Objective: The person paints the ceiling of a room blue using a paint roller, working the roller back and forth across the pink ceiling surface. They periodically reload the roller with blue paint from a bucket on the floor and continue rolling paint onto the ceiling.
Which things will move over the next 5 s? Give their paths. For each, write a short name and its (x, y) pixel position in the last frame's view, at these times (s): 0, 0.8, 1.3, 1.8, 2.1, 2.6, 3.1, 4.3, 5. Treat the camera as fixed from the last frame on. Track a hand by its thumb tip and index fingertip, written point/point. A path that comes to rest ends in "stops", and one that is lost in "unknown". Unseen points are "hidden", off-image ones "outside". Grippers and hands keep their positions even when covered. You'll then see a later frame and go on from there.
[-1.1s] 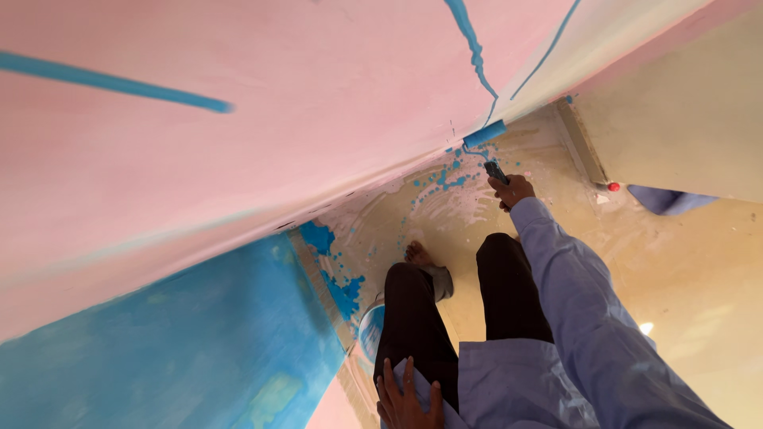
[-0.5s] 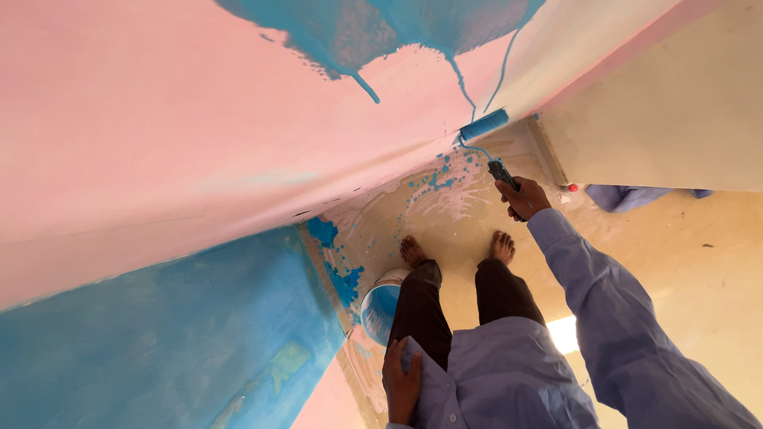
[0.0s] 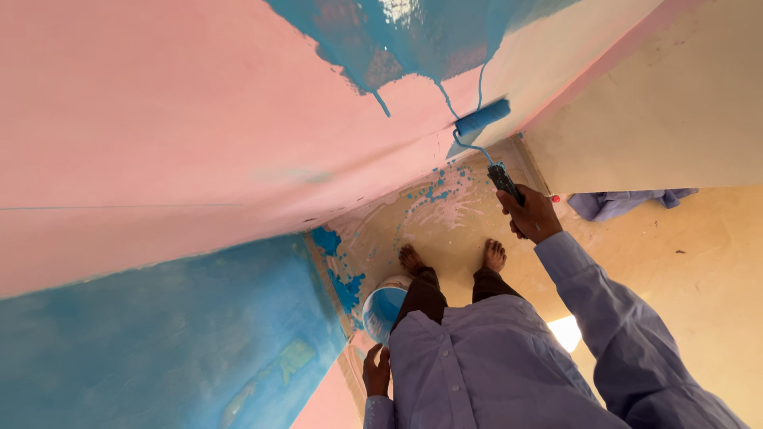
blue paint roller with black handle: (491, 162) (502, 162) (471, 164) (483, 154) (492, 142) (504, 164) (509, 135) (517, 165) (531, 136)
left hand: (386, 334)/(381, 331) (377, 314)/(368, 312) (382, 340)/(374, 337) (389, 326)/(381, 322) (389, 320)/(380, 314) (391, 321)/(384, 316) (389, 331)/(380, 326) (400, 343)/(398, 331) unknown
right hand: (494, 188)/(501, 204) (520, 221)/(523, 228) (467, 184)/(478, 206) (497, 203)/(504, 221) (513, 215)/(509, 202) (514, 215)/(515, 219) (516, 181)/(521, 163) (511, 184)/(523, 206) (540, 173)/(545, 191)

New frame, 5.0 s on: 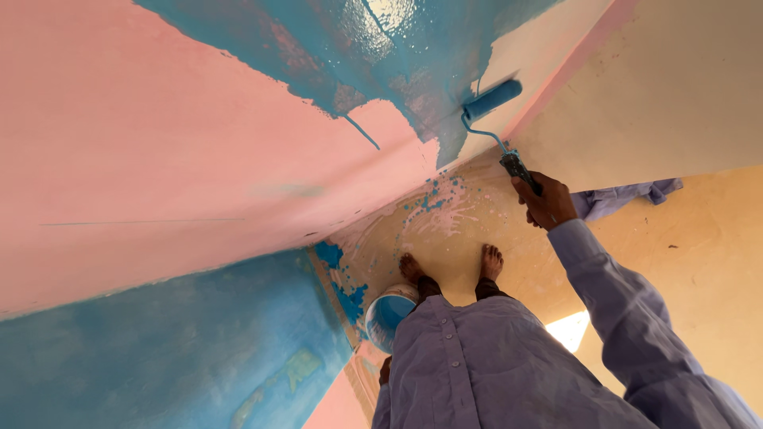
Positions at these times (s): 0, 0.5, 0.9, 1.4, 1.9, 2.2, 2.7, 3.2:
blue paint roller with black handle: (501, 144) (537, 110) (571, 37) (540, 147) (512, 140) (534, 125) (609, 21) (585, 32)
right hand: (510, 176)/(518, 193) (555, 164)/(552, 164) (592, 126)/(583, 119) (550, 183)/(552, 196) (518, 161)/(528, 183) (552, 159)/(553, 174) (636, 103)/(620, 114) (607, 126)/(590, 100)

